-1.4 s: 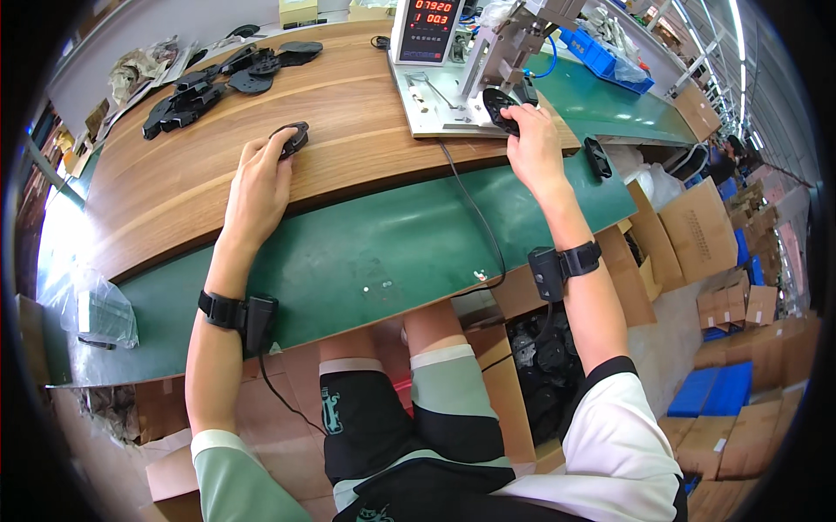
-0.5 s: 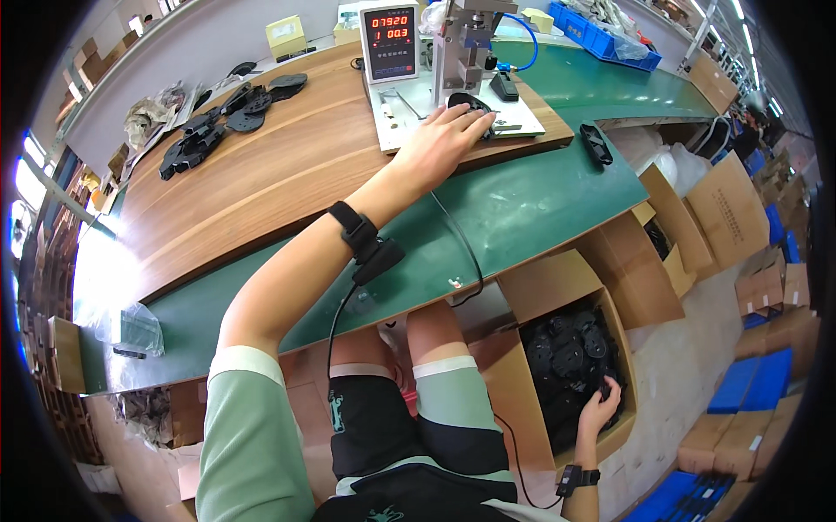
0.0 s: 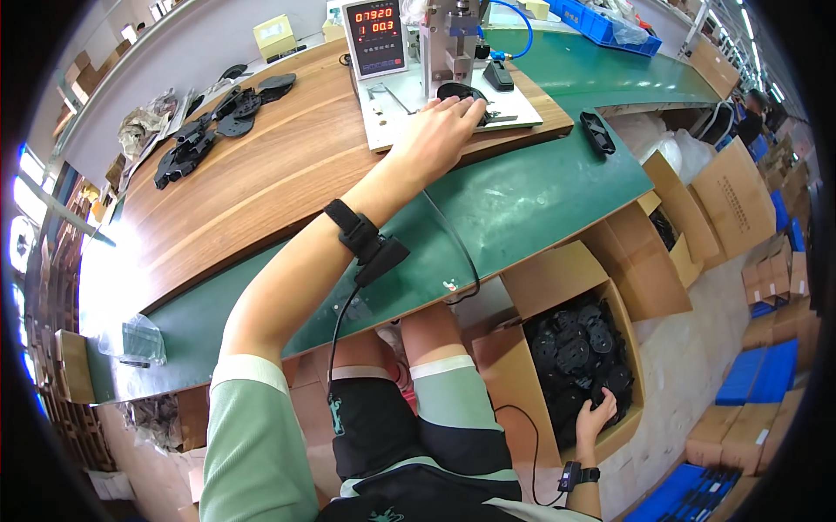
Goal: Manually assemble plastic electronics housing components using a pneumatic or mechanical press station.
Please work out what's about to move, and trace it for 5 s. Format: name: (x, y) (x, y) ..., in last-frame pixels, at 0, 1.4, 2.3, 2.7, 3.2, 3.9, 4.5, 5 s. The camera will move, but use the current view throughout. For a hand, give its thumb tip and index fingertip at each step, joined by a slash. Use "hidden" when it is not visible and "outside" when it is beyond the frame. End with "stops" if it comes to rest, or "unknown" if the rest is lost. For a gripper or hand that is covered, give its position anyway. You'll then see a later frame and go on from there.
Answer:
black oval plastic housing: (462, 100) (464, 104) (463, 108) (487, 119) (463, 108) (464, 108) (473, 105) (478, 104)
black oval plastic housing: (235, 125) (235, 125) (235, 125) (235, 125) (260, 132) (300, 130) (323, 128) (323, 128)
pile of black plastic housings: (186, 153) (186, 153) (186, 153) (223, 147) (218, 170) (202, 175) stops
left hand: (465, 127)/(477, 102) outside (198, 141)/(171, 130) (222, 128)/(206, 127) (221, 148)/(209, 137) (243, 137)/(241, 123) (322, 198)/(321, 173) (323, 195)/(321, 177)
right hand: (591, 404)/(603, 389) (482, 122)/(472, 108) (482, 124)/(469, 105) (506, 139)/(493, 117) (482, 132)/(470, 114) (485, 128)/(473, 114) (495, 128)/(481, 107) (500, 125)/(485, 106)

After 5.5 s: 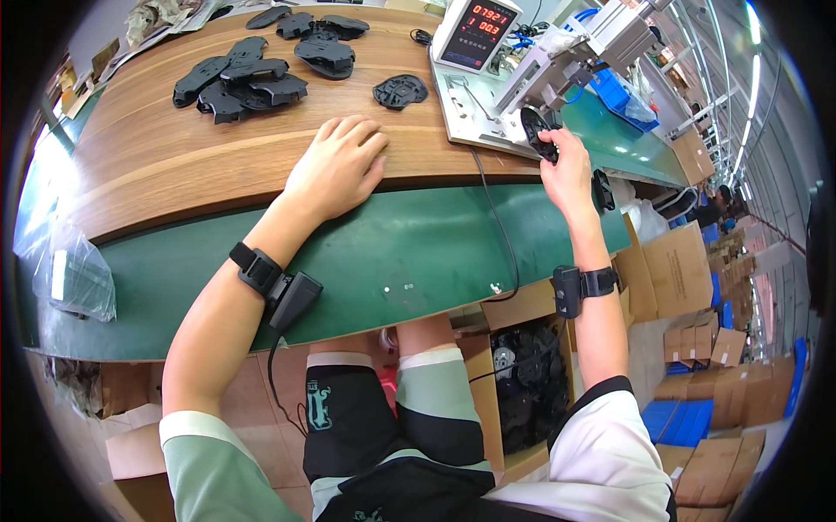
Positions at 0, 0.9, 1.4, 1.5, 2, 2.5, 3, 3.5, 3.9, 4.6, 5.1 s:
black oval plastic housing: (538, 133) (536, 133) (536, 134) (534, 133) (530, 132) (529, 129) (581, 241) (538, 401) hidden hidden hidden
black oval plastic housing: (400, 91) (400, 91) (400, 91) (400, 91) (400, 91) (386, 132) (418, 138) (531, 134) (533, 129) (538, 133) (530, 131)
left hand: (378, 159)/(381, 140) (376, 158)/(378, 140) (376, 159)/(378, 141) (373, 159)/(377, 140) (372, 144)/(375, 95) (397, 159)/(392, 120) (404, 166)/(431, 132) (515, 155)/(543, 147) (521, 153)/(542, 142) (519, 151)/(539, 130) (371, 141)/(384, 108)
right hand: (549, 160)/(545, 137) (548, 157)/(543, 138) (546, 157)/(543, 137) (545, 156)/(540, 137) (541, 157)/(536, 138) (539, 153)/(535, 136) (579, 260)/(588, 239) (535, 404)/(545, 395) (527, 407)/(543, 395) (536, 166)/(549, 132) (533, 154)/(532, 137)

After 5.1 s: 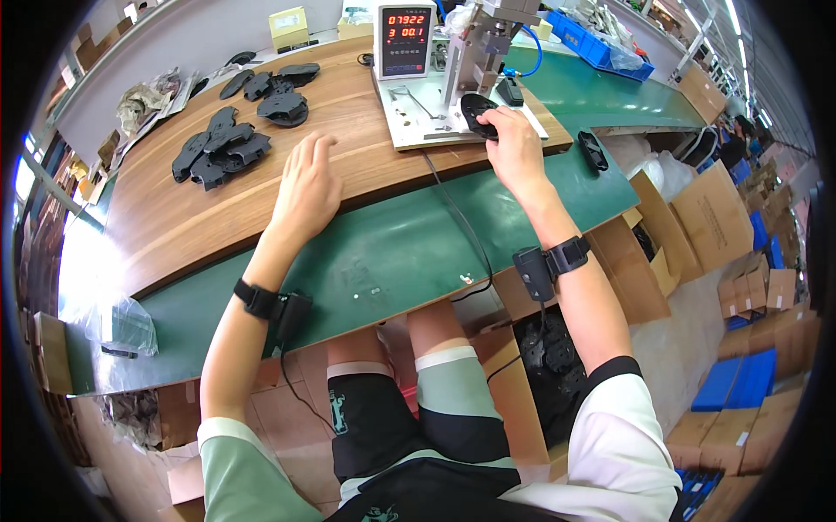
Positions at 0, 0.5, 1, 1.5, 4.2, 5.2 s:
black oval plastic housing: (479, 115) (487, 114) (489, 115) (488, 115) (486, 113) (568, 397)
left hand: (328, 172)/(330, 140) (325, 181)/(325, 174) (329, 182)/(330, 176) (329, 182)/(330, 177) (325, 184)/(325, 178) (300, 178)/(301, 172)
right hand: (491, 137)/(483, 120) (499, 138)/(489, 119) (504, 135)/(492, 117) (504, 135)/(492, 118) (501, 132)/(489, 116) (564, 399)/(572, 389)

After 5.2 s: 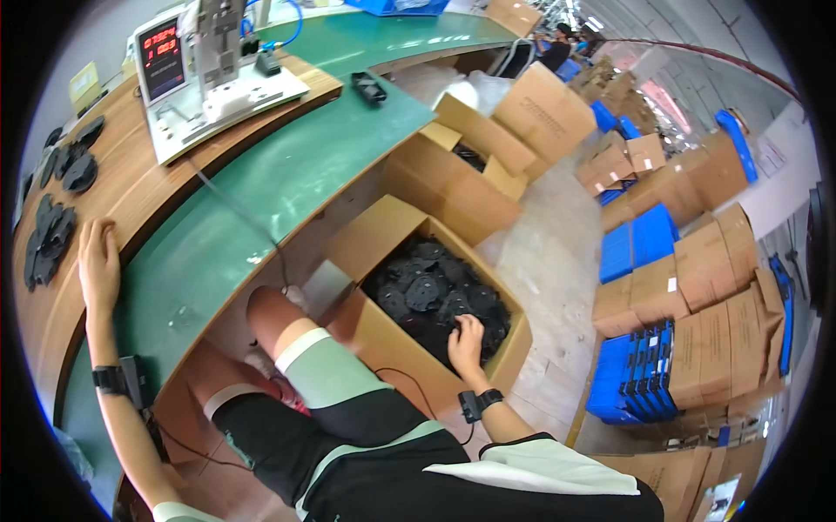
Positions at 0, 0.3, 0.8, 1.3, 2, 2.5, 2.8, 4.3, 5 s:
left hand: (111, 228)/(111, 223) (113, 226)/(113, 218) (118, 231)/(114, 214) (114, 255)/(110, 228) (115, 257)/(111, 225) (117, 253)/(113, 223) (119, 254)/(114, 222) (122, 248)/(116, 219) unknown
right hand: (459, 330)/(461, 317) (450, 310)/(457, 293) (382, 155)/(371, 140) (277, 29)/(266, 25) (270, 20)/(266, 23) (262, 22)/(255, 22) (261, 23)/(255, 23) (292, 21)/(288, 19) (294, 17)/(291, 14)

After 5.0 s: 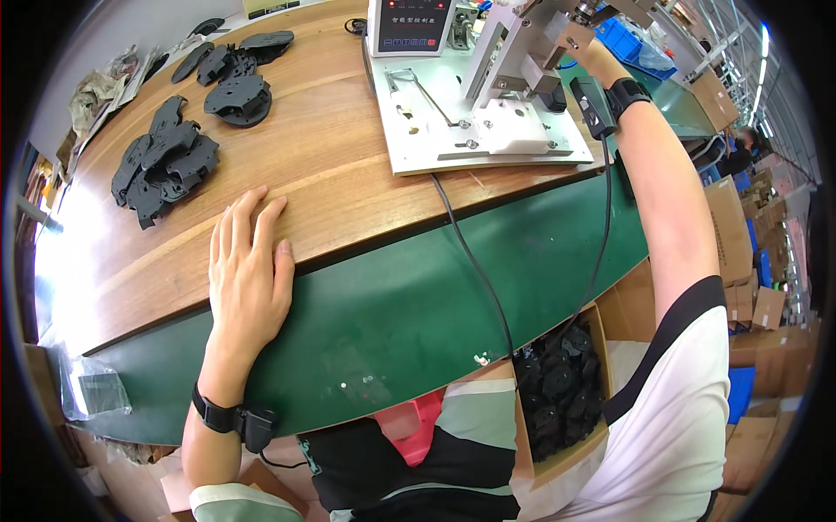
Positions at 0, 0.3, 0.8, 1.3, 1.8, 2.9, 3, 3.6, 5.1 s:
black oval plastic housing: hidden hidden hidden hidden hidden (286, 168) (292, 170) (424, 175) (532, 120)
black oval plastic housing: hidden hidden hidden hidden hidden (256, 185) (257, 189) (261, 207) (269, 195)
right hand: (560, 34)/(552, 27) (550, 32)/(543, 25) (551, 32)/(545, 24) (552, 35)/(547, 27) (545, 39)/(539, 29) (311, 202)/(268, 159) (316, 201)/(275, 161) (428, 191)/(449, 170) (529, 135)/(529, 116)

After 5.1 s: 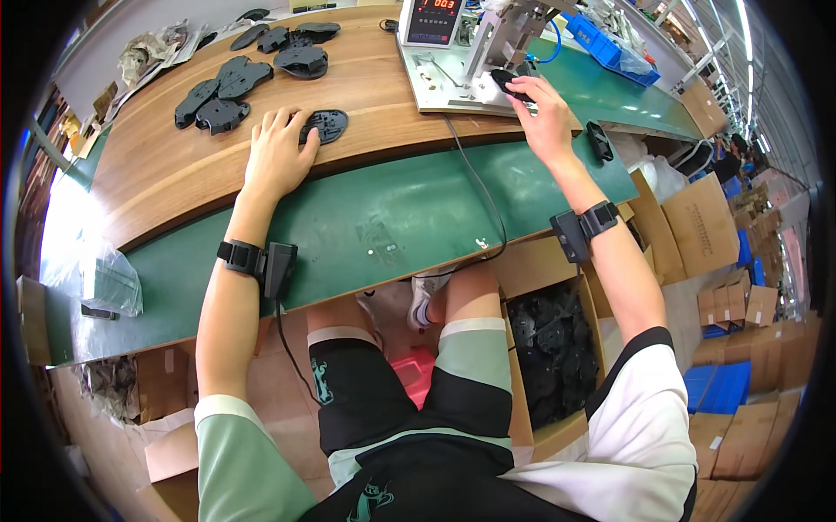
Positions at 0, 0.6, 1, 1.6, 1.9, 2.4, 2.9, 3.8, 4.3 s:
black oval plastic housing: (512, 86) (509, 90) (507, 93) (508, 93) (508, 93) (509, 93) (509, 93) (597, 310) (570, 367)
black oval plastic housing: (321, 128) (321, 127) (320, 129) (337, 131) (350, 135) (367, 135) (362, 126) (486, 105) (500, 86)
left hand: (314, 133)/(306, 112) (312, 134)/(305, 113) (310, 133)/(305, 112) (325, 139)/(319, 120) (343, 154)/(336, 129) (340, 158)/(355, 129) (339, 149)/(357, 110) (470, 133)/(500, 112) (495, 111)/(506, 99)
right hand: (510, 97)/(510, 84) (516, 110)/(508, 90) (515, 114)/(506, 96) (517, 114)/(507, 97) (517, 114)/(507, 95) (517, 116)/(507, 96) (520, 114)/(510, 96) (595, 306)/(599, 295) (567, 369)/(572, 358)

